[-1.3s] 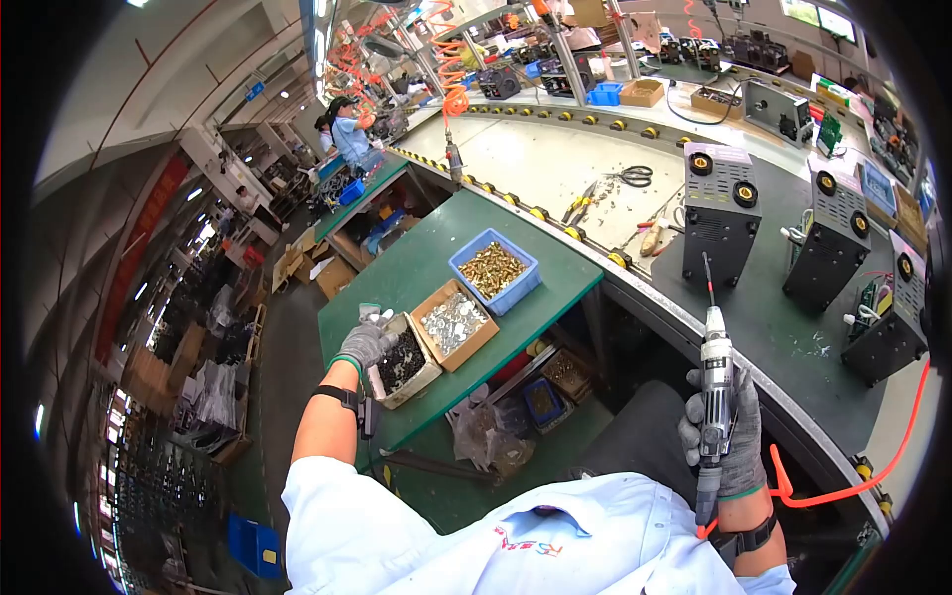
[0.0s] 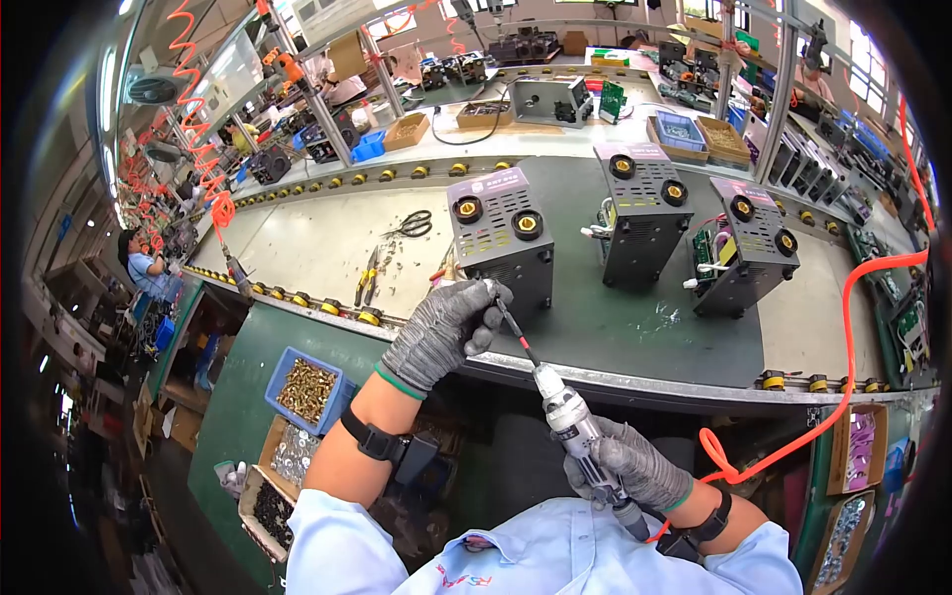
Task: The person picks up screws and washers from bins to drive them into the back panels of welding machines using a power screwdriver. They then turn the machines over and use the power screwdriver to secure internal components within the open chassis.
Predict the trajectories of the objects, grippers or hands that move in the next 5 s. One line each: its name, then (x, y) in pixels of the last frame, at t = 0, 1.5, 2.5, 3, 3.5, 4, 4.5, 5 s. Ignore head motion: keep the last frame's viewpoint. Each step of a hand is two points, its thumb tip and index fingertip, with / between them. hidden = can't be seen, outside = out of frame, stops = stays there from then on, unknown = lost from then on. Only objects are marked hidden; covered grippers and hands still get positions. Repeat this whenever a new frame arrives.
silver power screwdriver: (573, 424) (648, 415) (602, 399) (596, 402) (594, 404) (583, 404) (581, 405) (592, 409)
black welding machine: (503, 238) (503, 238) (514, 264) stops
small black screw: (495, 296) (558, 294) (546, 257) (531, 260) (532, 260) (536, 257) (532, 259) hidden
left hand: (486, 282)/(502, 299) (556, 269)/(554, 299) (532, 197)/(514, 193) (531, 201)/(514, 204) (531, 203)/(514, 208) (533, 206)/(516, 211) (532, 205)/(515, 207) (531, 211)/(523, 198)
right hand: (604, 445)/(566, 441) (669, 440)/(633, 437) (637, 390)/(583, 400) (641, 368)/(561, 394) (639, 376)/(565, 400) (622, 385)/(555, 400) (621, 374)/(553, 396) (632, 370)/(561, 393)

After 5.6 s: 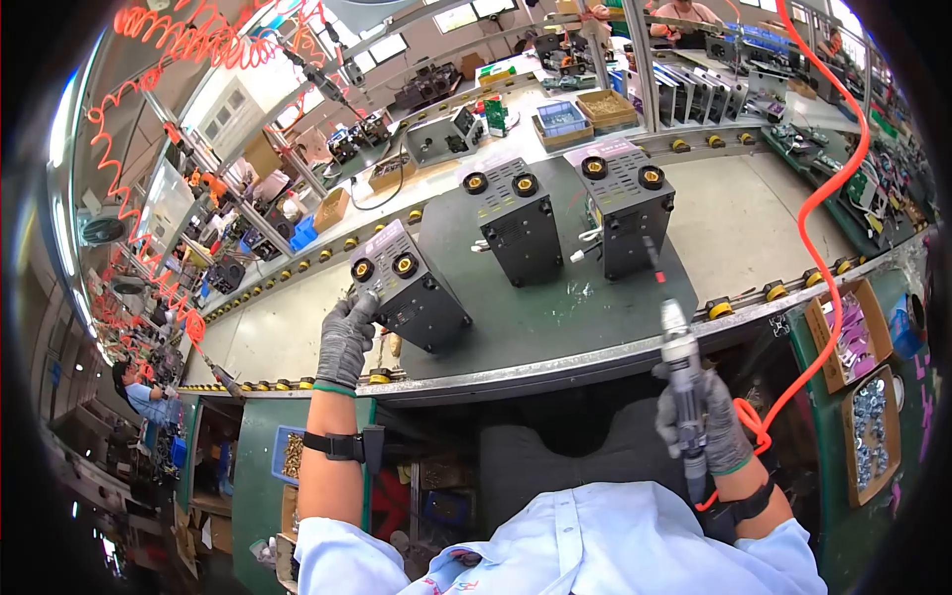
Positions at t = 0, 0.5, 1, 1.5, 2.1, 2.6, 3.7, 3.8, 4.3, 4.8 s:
silver power screwdriver: (683, 379) (718, 306) (706, 304) (709, 310) (707, 305) (707, 306) (708, 303) (707, 303) (709, 303) (724, 311)
black welding machine: (409, 290) (411, 307) (430, 318) (420, 250) (437, 257) stops
black welding machine: (516, 220) (516, 220) (516, 220) (516, 220) (516, 220) (516, 220) (514, 239) (510, 228) stops
left hand: (371, 294)/(369, 302) (410, 356)/(412, 359) (433, 390)/(419, 376) (408, 296)/(403, 296) (435, 308)/(426, 297) (469, 205)/(459, 218) (524, 289)/(508, 269) (515, 276)/(496, 260) (594, 220)/(582, 234) (646, 245)/(634, 238)
right hand: (716, 368)/(661, 373) (741, 283)/(703, 287) (724, 276)/(691, 289) (724, 276)/(692, 289) (725, 277)/(693, 290) (721, 279)/(696, 293) (725, 281)/(695, 292) (725, 282)/(694, 293) (728, 282)/(693, 292) (739, 306)/(711, 301)

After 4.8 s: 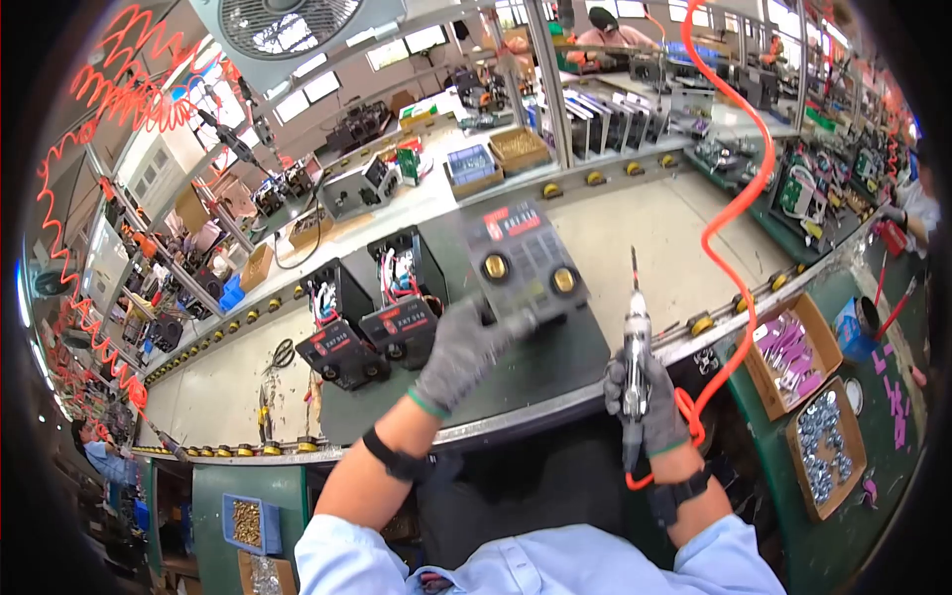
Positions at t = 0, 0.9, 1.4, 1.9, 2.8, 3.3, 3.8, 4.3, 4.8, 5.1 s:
silver power screwdriver: (635, 364) (644, 380) (613, 285) (660, 315) (654, 320) (656, 325) (650, 328) (653, 325) (654, 330) (646, 334)
black welding machine: (524, 268) (580, 308) (540, 267) (534, 276) stops
left hand: (531, 317)/(522, 307) (479, 264)/(466, 260) (470, 269)/(454, 266) (413, 410)/(405, 390) (230, 512)/(234, 513) (220, 512)/(225, 509) (219, 513)/(223, 512) (255, 567)/(243, 562) (249, 562)/(245, 562) (223, 569)/(230, 572)
right hand: (651, 358)/(620, 355) (650, 376)/(638, 363) (620, 269)/(601, 274) (638, 317)/(634, 313) (658, 313)/(637, 306) (657, 322)/(641, 309) (665, 323)/(655, 307) (639, 333)/(637, 308) (660, 320)/(650, 305) (648, 315)/(625, 304)

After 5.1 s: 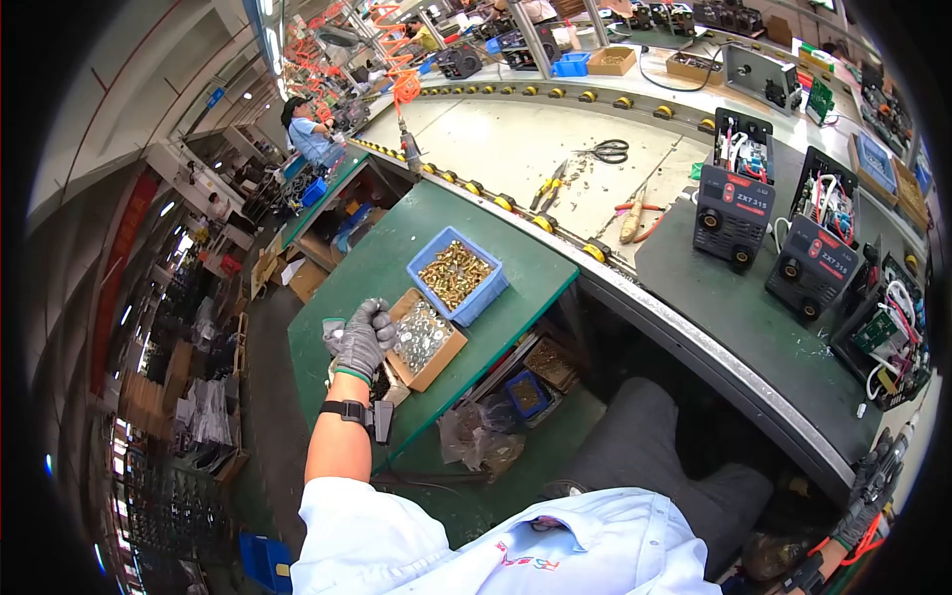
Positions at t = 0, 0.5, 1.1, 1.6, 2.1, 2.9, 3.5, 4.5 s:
silver power screwdriver: (884, 472) (883, 474) (883, 467) (886, 468) (885, 465) (889, 462) (806, 494) (737, 475)
left hand: (376, 298)/(381, 306) (362, 278)/(371, 289) (436, 315)/(424, 310) (402, 309)/(396, 315) (471, 276)/(468, 284) (780, 317)/(778, 311) (756, 346)/(748, 328) (753, 319)/(745, 334)

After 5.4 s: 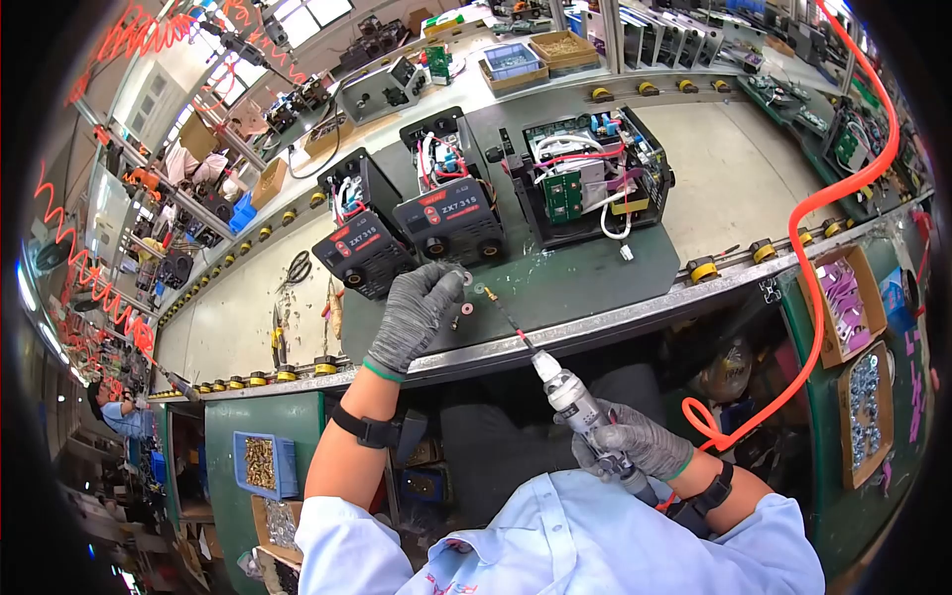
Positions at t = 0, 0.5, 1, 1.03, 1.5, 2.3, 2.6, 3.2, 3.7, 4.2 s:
silver power screwdriver: (580, 409) (600, 415) (625, 405) (626, 404) (650, 389) (662, 331) (655, 323) (652, 322) (650, 323) (672, 328)
brass screw: (489, 293) (510, 290) (537, 271) (540, 269) (583, 247) (615, 202) hidden hidden hidden hidden
silver washer: (467, 278) (499, 278) (529, 261) (533, 260) (575, 245) hidden hidden hidden hidden hidden
left hand: (459, 276)/(466, 283) (496, 281)/(499, 282) (521, 247)/(529, 266) (525, 247)/(532, 264) (566, 230)/(571, 230) (636, 86)/(616, 85) (625, 166)/(617, 99) (612, 173)/(604, 100) (623, 169)/(596, 106) (633, 161)/(594, 100)
right hand: (602, 437)/(565, 425) (627, 442)/(578, 429) (655, 437)/(605, 421) (657, 436)/(606, 420) (668, 426)/(633, 407) (671, 357)/(645, 353) (664, 343)/(638, 345) (663, 339)/(636, 341) (662, 337)/(629, 343) (694, 293)/(638, 311)

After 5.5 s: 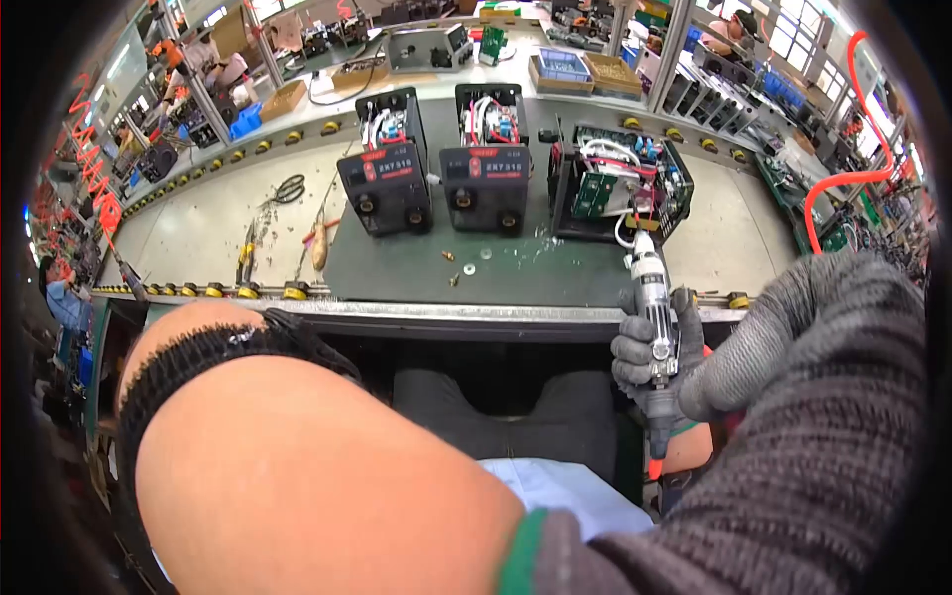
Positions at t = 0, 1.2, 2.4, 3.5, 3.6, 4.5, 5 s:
silver power screwdriver: (654, 320) (671, 326) (666, 382) (615, 251) (591, 230) (548, 380) (516, 379)
black welding machine: (486, 161) (486, 161) (486, 161) (513, 164) (513, 163) (503, 161) (503, 161)
left hand: (579, 315)/(581, 274) (580, 179)/(548, 174) (562, 94)/(545, 72) (455, 103)/(440, 108) (456, 106)/(442, 112) (452, 250)/(439, 243) (439, 236)/(448, 252)
right hand: (672, 305)/(625, 310) (702, 288)/(647, 295) (686, 398)/(633, 382) (628, 263)/(592, 247) (596, 238)/(574, 224) (554, 410)/(538, 387) (521, 397)/(511, 389)

